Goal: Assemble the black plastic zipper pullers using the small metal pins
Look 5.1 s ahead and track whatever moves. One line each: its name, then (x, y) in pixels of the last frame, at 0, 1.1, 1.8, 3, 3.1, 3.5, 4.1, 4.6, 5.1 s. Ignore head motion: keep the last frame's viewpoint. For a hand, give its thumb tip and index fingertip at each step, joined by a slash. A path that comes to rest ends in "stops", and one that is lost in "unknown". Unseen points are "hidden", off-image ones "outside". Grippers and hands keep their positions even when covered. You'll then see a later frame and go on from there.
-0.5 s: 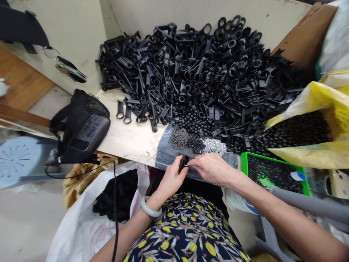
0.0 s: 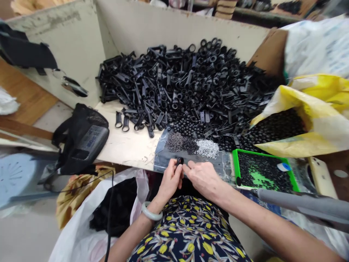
black plastic ring-ended puller: (179, 163) (160, 141) (178, 156) (171, 153) (171, 153) (177, 153) (179, 155) (179, 152) (181, 155)
flat black plastic cover piece: hidden hidden hidden (211, 119) (203, 128) (181, 158) (183, 162) stops
thin metal pick tool: (183, 167) hidden (227, 153) hidden hidden hidden hidden hidden hidden
left hand: (182, 166)/(181, 168) (167, 144)/(164, 143) (182, 155)/(179, 154) (165, 147)/(174, 147) (165, 146)/(174, 146) (178, 151)/(177, 149) (184, 154)/(181, 151) (183, 156)/(180, 153) (183, 158)/(180, 156)
right hand: (189, 172)/(186, 172) (207, 178)/(196, 162) (222, 163)/(223, 157) (208, 118)/(206, 119) (201, 131)/(198, 131) (183, 161)/(179, 155) (185, 162)/(183, 160) (188, 161)/(184, 160) (188, 164)/(186, 159)

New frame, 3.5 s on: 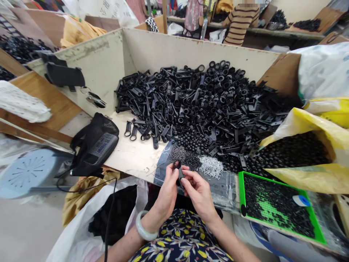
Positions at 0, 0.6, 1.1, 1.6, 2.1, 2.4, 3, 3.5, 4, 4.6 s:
black plastic ring-ended puller: (178, 170) (180, 172) (180, 169) (182, 172) (178, 172) (172, 178) (192, 180) stops
flat black plastic cover piece: (181, 175) (183, 181) (183, 179) (183, 181) (181, 179) (176, 185) (197, 182) (197, 182) (197, 182) hidden
left hand: (178, 168)/(179, 165) (184, 172)/(183, 168) (184, 174)/(181, 169) (184, 176)/(182, 173) (181, 175)/(183, 170) (175, 181)/(178, 177) (198, 152)/(199, 152) (194, 163)/(193, 156) (193, 185)/(194, 181) (200, 187)/(205, 182)
right hand: (183, 179)/(180, 172) (185, 181)/(183, 178) (188, 181)/(185, 178) (188, 183)/(187, 178) (178, 186)/(175, 187) (176, 191)/(172, 197) (194, 186)/(192, 176) (198, 188)/(196, 175) (215, 193)/(213, 183) (213, 182)/(211, 183)

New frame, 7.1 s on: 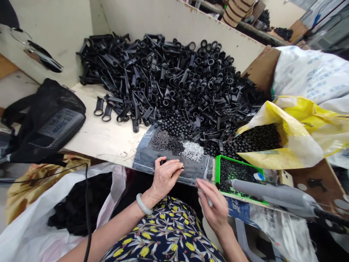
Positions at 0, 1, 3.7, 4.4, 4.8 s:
black plastic ring-ended puller: (168, 163) (171, 163) (107, 110) (120, 113) (120, 113)
black plastic ring-ended puller: hidden hidden hidden (115, 129) (147, 142)
grey electric screwdriver: (275, 195) (223, 167) (248, 196) stops
small black plastic insert: hidden hidden hidden (176, 112) (159, 140)
left hand: (182, 169)/(184, 167) (182, 169)/(184, 169) (117, 117)/(110, 107) (121, 120)/(116, 123) (150, 146)/(147, 138)
right hand: (203, 196)/(199, 187) (194, 161)/(199, 151) (209, 142)/(207, 131) (177, 113)/(178, 114) (161, 146)/(161, 136)

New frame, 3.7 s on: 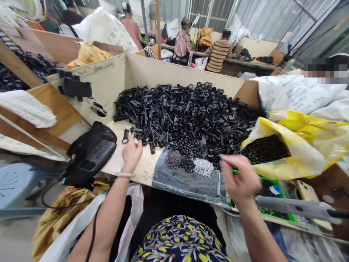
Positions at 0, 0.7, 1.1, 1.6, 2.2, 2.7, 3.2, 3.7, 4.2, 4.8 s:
black plastic ring-ended puller: (133, 138) (141, 139) stops
black plastic ring-ended puller: hidden (138, 152) (165, 160) (178, 175) (179, 181) (179, 182) (179, 183) (181, 185) (180, 186) (172, 186)
small black plastic insert: hidden (184, 134) (174, 158) (181, 170) (181, 178) (181, 179) (181, 180) hidden hidden hidden
left hand: (140, 142)/(134, 135) (143, 145)/(139, 148) (168, 162)/(164, 157) (182, 180)/(184, 173) (183, 185)/(184, 180) (182, 187)/(185, 183) (180, 189)/(185, 184) (183, 187)/(185, 185) (182, 185)/(186, 184) (173, 186)/(177, 179)
right hand: (213, 154)/(211, 146) (185, 134)/(186, 135) (176, 162)/(175, 154) (184, 175)/(179, 166) (186, 182)/(180, 173) (186, 184)/(180, 175) (185, 184)/(181, 176) (188, 188)/(183, 181) (187, 190)/(182, 180) (178, 185)/(173, 178)

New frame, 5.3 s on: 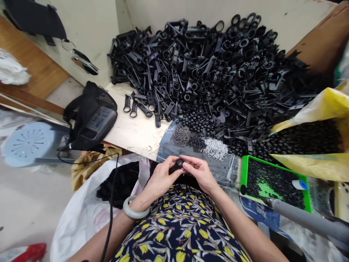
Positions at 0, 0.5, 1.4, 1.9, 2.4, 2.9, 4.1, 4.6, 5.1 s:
black plastic ring-ended puller: (176, 166) (175, 170) (175, 169) (171, 157) (161, 151) (170, 146) (171, 157) stops
left hand: (183, 170)/(181, 161) (180, 174)/(180, 166) (180, 175)/(179, 171) (180, 164)/(174, 159) (172, 153)/(165, 150) (172, 146)/(175, 143) (187, 156)/(184, 159) (186, 157)/(183, 161) (189, 156)/(186, 160)
right hand: (183, 165)/(180, 157) (179, 168)/(177, 162) (177, 167)/(175, 163) (193, 156)/(189, 151) (182, 153)/(181, 153) (182, 152)/(180, 154) (188, 155)/(186, 158) stops

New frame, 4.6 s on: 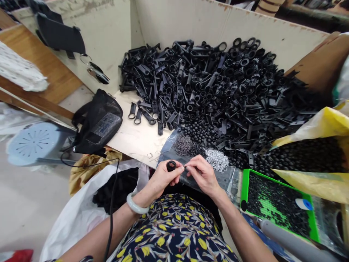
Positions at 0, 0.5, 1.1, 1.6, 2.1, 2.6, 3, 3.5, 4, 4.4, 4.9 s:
black plastic ring-ended puller: (171, 167) (173, 167) (176, 167) (180, 175) (179, 175) (179, 174) (180, 172) (180, 172) (179, 172) (179, 172) (178, 174)
small metal pin: (185, 167) (186, 167) (190, 166) (192, 168) (182, 176) (182, 175) hidden hidden hidden hidden hidden
left hand: (186, 168)/(183, 171) (189, 167)/(186, 170) (191, 165)/(188, 168) (186, 177)/(186, 165) (181, 181)/(182, 174) (182, 182)/(183, 171) (182, 179)/(185, 173) (182, 177)/(184, 174) (183, 175)/(184, 172) (184, 184)/(185, 171) (183, 185)/(184, 169)
right hand: (189, 168)/(185, 168) (189, 168)/(186, 167) (193, 170)/(190, 166) (195, 172)/(193, 169) (185, 179)/(182, 177) (185, 180)/(181, 177) (185, 178)/(183, 178) (185, 176)/(183, 176) (186, 176)/(184, 177) (186, 175)/(181, 177) (183, 187)/(181, 185)

